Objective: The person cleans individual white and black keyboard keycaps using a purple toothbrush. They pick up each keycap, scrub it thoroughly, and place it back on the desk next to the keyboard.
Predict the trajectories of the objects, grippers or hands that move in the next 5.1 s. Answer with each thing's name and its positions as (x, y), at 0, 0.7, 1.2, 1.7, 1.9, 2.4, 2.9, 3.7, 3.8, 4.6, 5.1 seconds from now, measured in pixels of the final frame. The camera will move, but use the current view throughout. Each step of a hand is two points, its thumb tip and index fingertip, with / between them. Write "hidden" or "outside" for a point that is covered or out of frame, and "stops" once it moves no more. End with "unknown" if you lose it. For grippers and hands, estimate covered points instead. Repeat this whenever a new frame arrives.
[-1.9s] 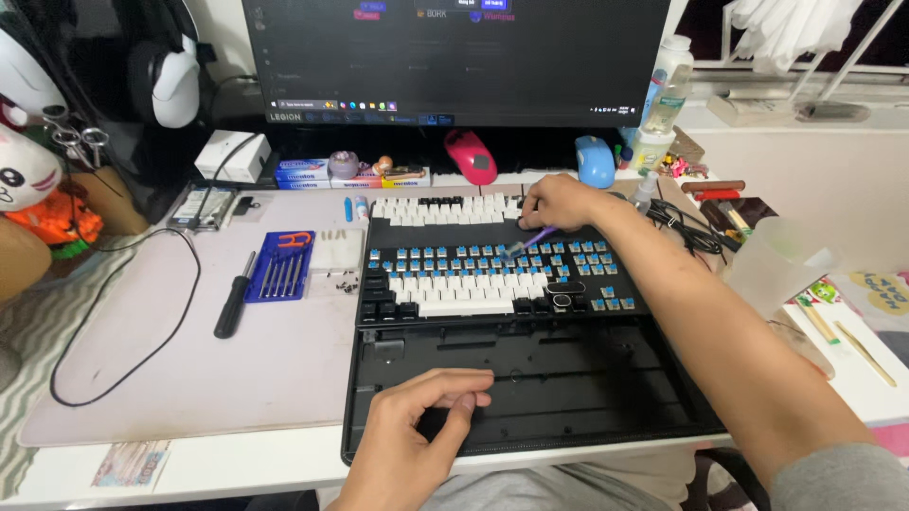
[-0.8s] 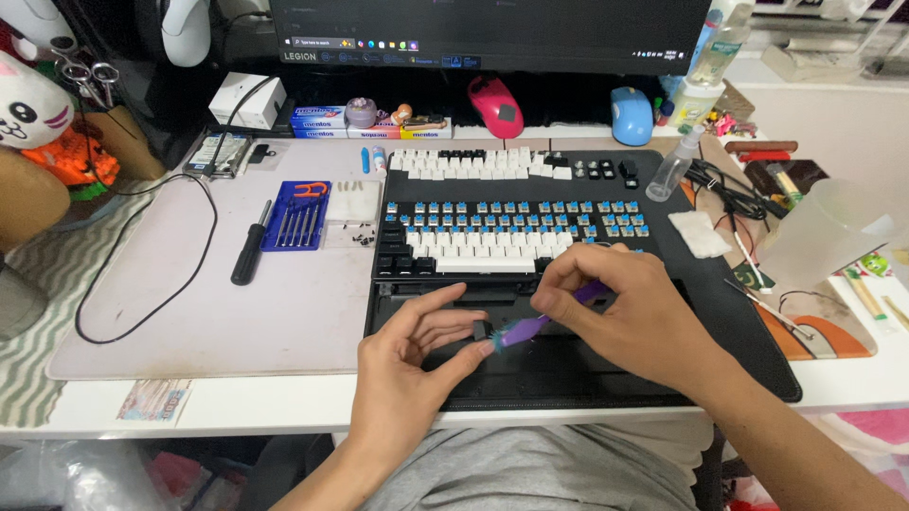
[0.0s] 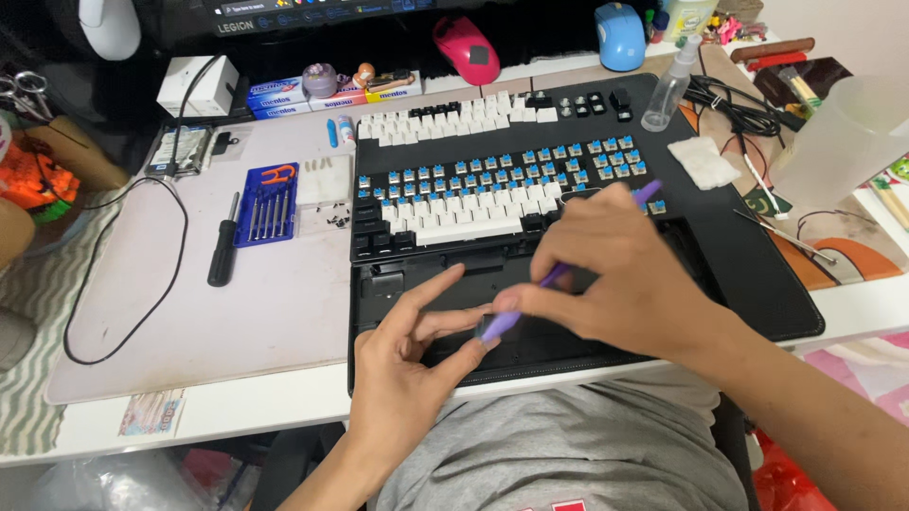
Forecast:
purple toothbrush: (551, 277) (530, 294) (541, 272) (521, 292) (538, 264) (558, 239) (540, 258) (550, 250) (553, 248) (543, 263) (536, 270)
black Shift keycap: (481, 328) (485, 330) (488, 331) (484, 329) (483, 328) (477, 313) (459, 315) (442, 301) (450, 298) stops
left hand: (494, 344)/(459, 266) (503, 351)/(449, 248) (499, 342)/(445, 245) (496, 345)/(441, 248) (494, 343)/(440, 245) (477, 332)/(422, 236) (478, 336)/(425, 258) (447, 321)/(363, 249) (453, 322)/(378, 249) (447, 317)/(401, 243) (448, 317)/(412, 245)
right hand: (495, 308)/(549, 290) (480, 335)/(526, 305) (484, 304)/(537, 289) (470, 326)/(518, 302) (481, 291)/(537, 278) (505, 267)/(555, 257) (487, 277)/(529, 274) (501, 255)/(524, 265) (502, 254)/(533, 266) (495, 274)/(526, 286) (493, 286)/(529, 279)

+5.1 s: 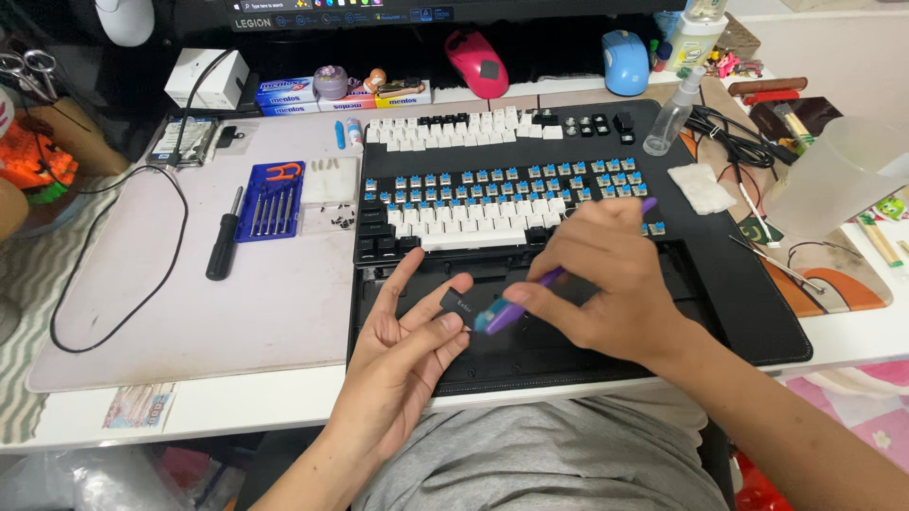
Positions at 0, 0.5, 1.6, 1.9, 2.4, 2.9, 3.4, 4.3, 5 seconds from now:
purple toothbrush: (548, 280) (540, 300) (554, 286) (553, 273) (519, 298) (515, 290) (523, 290) (585, 237) (530, 305)
black Shift keycap: (459, 307) (470, 314) (473, 313) (471, 313) (471, 322) (486, 327) (486, 326) (479, 317) (465, 342)
left hand: (455, 322)/(420, 249) (469, 332)/(421, 245) (478, 340)/(472, 290) (479, 337)/(469, 293) (477, 341)/(474, 291) (476, 338)/(478, 289) (477, 337)/(476, 288) (475, 331)/(478, 288) (476, 344)/(441, 323)
right hand: (505, 292)/(540, 288) (495, 306)/(540, 302) (496, 286)/(548, 289) (497, 274)/(550, 285) (466, 308)/(522, 303) (469, 304)/(514, 291) (474, 309)/(521, 287) (530, 235)/(578, 246) (486, 312)/(513, 317)

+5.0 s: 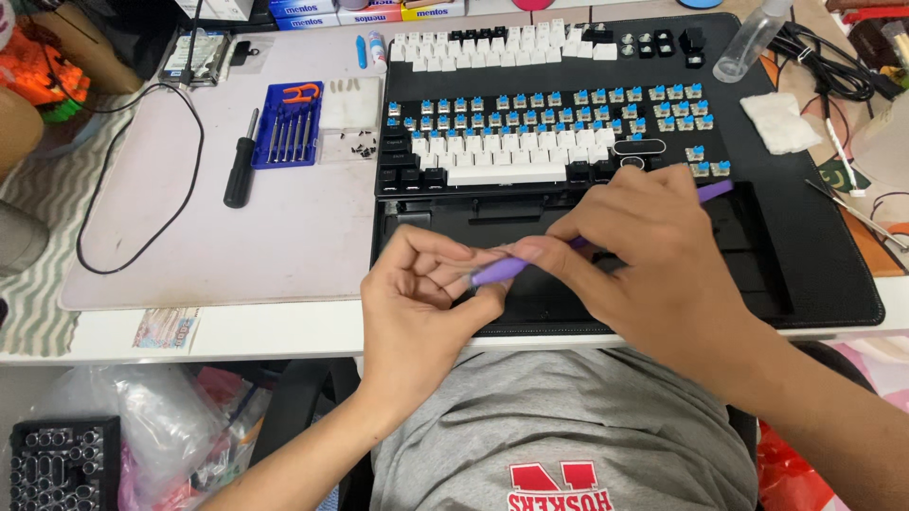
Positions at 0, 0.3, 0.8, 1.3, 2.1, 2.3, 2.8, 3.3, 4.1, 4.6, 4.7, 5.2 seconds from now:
purple toothbrush: (571, 246) (608, 224) (563, 257) (626, 185) (693, 148) (681, 147) (674, 166) (696, 153) (665, 143) (704, 200) (718, 206) (701, 221)
black Shift keycap: (494, 284) (488, 259) (501, 256) (513, 254) (642, 137) stops
left hand: (506, 287)/(469, 261) (493, 276)/(440, 245) (506, 294)/(457, 257) (509, 272)/(485, 251) (527, 286)/(536, 269) (531, 290)/(540, 270) (531, 293)/(541, 274) (533, 292)/(543, 276) (516, 277)/(525, 259) (388, 70)/(398, 50) (398, 68)/(402, 44) (415, 72)/(411, 61)
right hand: (520, 251)/(550, 259) (544, 228)/(586, 233) (507, 258)/(552, 265) (592, 248)/(586, 189) (659, 137)/(651, 122) (659, 127)/(639, 124) (703, 155)/(638, 133) (720, 134)/(658, 101) (689, 147)/(631, 135) (674, 216)/(647, 172) (683, 220)/(657, 181) (659, 232)/(644, 200)

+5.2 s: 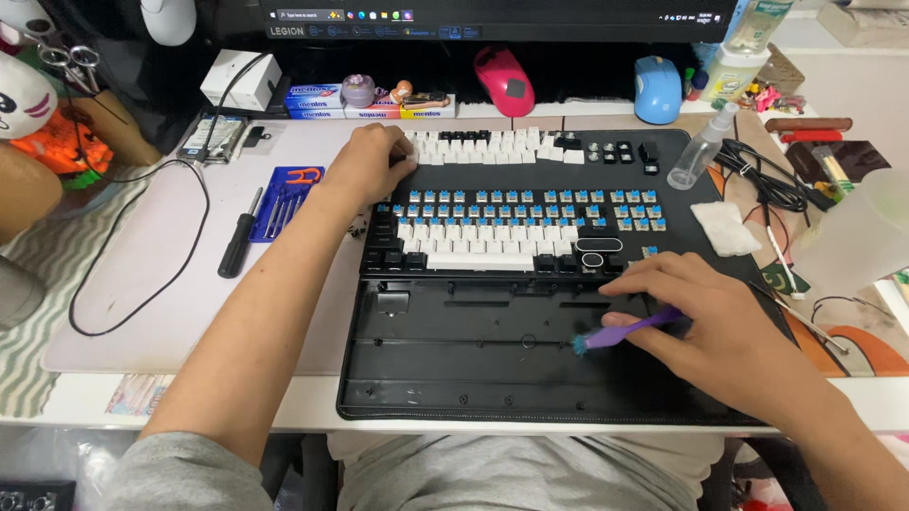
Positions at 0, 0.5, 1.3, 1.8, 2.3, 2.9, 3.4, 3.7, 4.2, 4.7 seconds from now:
purple toothbrush: (650, 321) (641, 325) (533, 337) (501, 345) (538, 317) (518, 327) (526, 330) (518, 343) (533, 325) (527, 334)
left hand: (410, 163)/(407, 154) (400, 158)/(409, 154) (469, 367)/(440, 288) (470, 375)/(439, 277) (469, 358)/(433, 268) (472, 360)/(469, 316) (485, 376)/(462, 312) (487, 383)/(465, 328) (465, 358)/(466, 329) (470, 370)/(481, 318)
right hand: (614, 328)/(601, 297) (603, 360)/(587, 308) (536, 351)/(508, 309) (499, 352)/(487, 335) (535, 324)/(525, 304) (519, 337)/(504, 321) (524, 340)/(514, 319) (518, 352)/(506, 335) (537, 334)/(518, 316) (530, 343)/(510, 322)

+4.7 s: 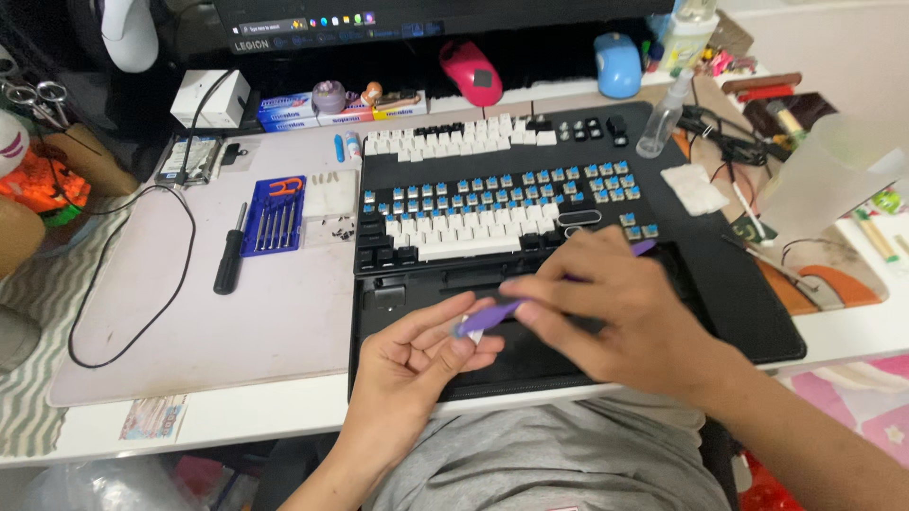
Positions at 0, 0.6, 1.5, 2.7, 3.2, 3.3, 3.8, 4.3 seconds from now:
purple toothbrush: (517, 304) (532, 256) (541, 255) (545, 253) (562, 238) (562, 233) (538, 275) (519, 289)
white keycap: (472, 332) (440, 306) (392, 221) (385, 214) stops
white keycap: (403, 156) (403, 156) (403, 156) (402, 154) (401, 150) (430, 180) (475, 302) (478, 311)
left hand: (469, 346)/(473, 298) (450, 325)/(443, 291) (389, 221)/(393, 212) (404, 159)/(395, 157) (400, 165)/(399, 132) (426, 203)/(433, 159) (480, 325)/(463, 252) (483, 329)/(474, 258)
right hand: (521, 311)/(500, 295) (533, 264)/(524, 249) (541, 265)/(531, 251) (549, 263)/(536, 248) (560, 248)/(549, 229) (560, 245)/(550, 218) (528, 286)/(539, 276) (511, 297)/(521, 291)

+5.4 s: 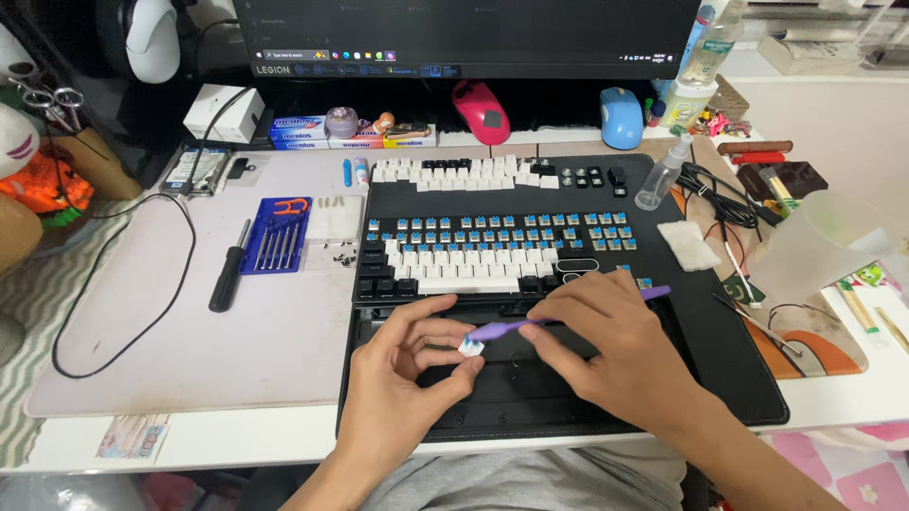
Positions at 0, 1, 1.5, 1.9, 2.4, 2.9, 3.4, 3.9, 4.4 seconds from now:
purple toothbrush: (534, 322) (553, 322) (542, 337) (555, 318) (564, 308) (554, 320) (546, 327) (548, 336) (547, 337)
white keycap: (470, 348) (480, 356) (462, 342) (472, 339) (424, 296) (407, 247) stops
left hand: (479, 365)/(455, 302) (482, 375)/(477, 338) (483, 364)/(456, 330) (481, 362)/(462, 318) (435, 315)/(427, 286) (397, 246)/(407, 249) (401, 248)/(405, 256) (406, 184)/(419, 168) (421, 184)/(414, 183)
right hand: (526, 332)/(533, 321) (533, 329)/(537, 322) (519, 344)/(529, 337) (535, 321)/(544, 320) (547, 313)/(557, 310) (534, 330)/(539, 322) (528, 335)/(533, 329) (528, 348)/(537, 337) (524, 346)/(535, 339)

